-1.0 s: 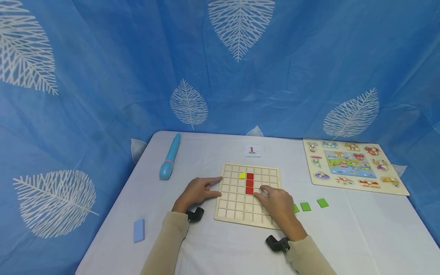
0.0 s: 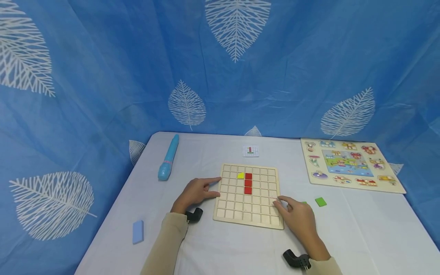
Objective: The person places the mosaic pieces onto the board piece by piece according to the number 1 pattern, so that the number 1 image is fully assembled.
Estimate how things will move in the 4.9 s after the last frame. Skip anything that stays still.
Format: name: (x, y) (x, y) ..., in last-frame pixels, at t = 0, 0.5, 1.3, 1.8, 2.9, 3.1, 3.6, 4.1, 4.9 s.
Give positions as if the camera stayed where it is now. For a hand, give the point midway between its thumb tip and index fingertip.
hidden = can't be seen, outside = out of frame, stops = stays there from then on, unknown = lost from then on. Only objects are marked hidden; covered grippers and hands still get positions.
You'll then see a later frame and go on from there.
green square mosaic tile: (293, 208) (293, 208) (292, 208) (292, 207) (290, 207) (287, 204) (276, 203) (260, 201) (243, 197)
right hand: (278, 201) (291, 207) (297, 213) (297, 212) (296, 210) (293, 208) (281, 207) (264, 204) (247, 199)

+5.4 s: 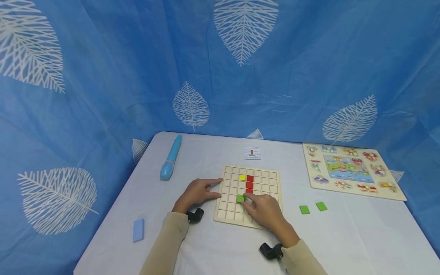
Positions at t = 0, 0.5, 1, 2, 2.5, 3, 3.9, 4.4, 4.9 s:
right hand: (244, 200) (244, 201) (244, 200) (248, 201) (259, 199) (276, 201) (300, 211) (305, 210) (309, 212)

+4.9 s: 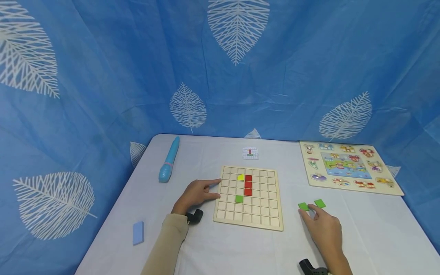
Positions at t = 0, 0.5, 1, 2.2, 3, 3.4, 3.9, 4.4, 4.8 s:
green square mosaic tile: (303, 206) (303, 207) (303, 205) (282, 193) (258, 194) (249, 197) stops
right hand: (307, 210) (308, 211) (308, 209) (286, 196) (261, 198) (252, 199) stops

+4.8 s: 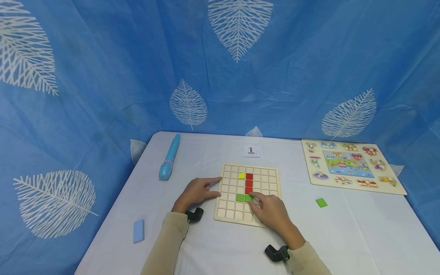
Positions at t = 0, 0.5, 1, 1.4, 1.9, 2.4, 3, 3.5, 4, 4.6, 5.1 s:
right hand: (251, 199) (250, 199) (260, 199) (276, 198) (291, 198) (313, 199) (328, 206) (329, 208) (330, 209) (329, 208) (321, 204)

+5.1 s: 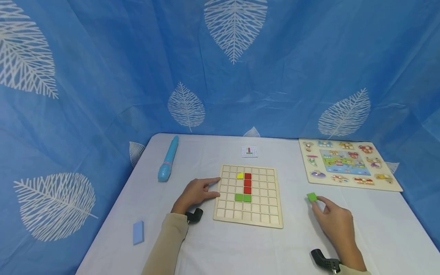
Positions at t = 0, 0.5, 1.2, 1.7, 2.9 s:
green square mosaic tile: (312, 197) (299, 195) (281, 197) (267, 197) (256, 198)
right hand: (319, 202) (305, 200) (287, 201) (272, 200) (259, 201)

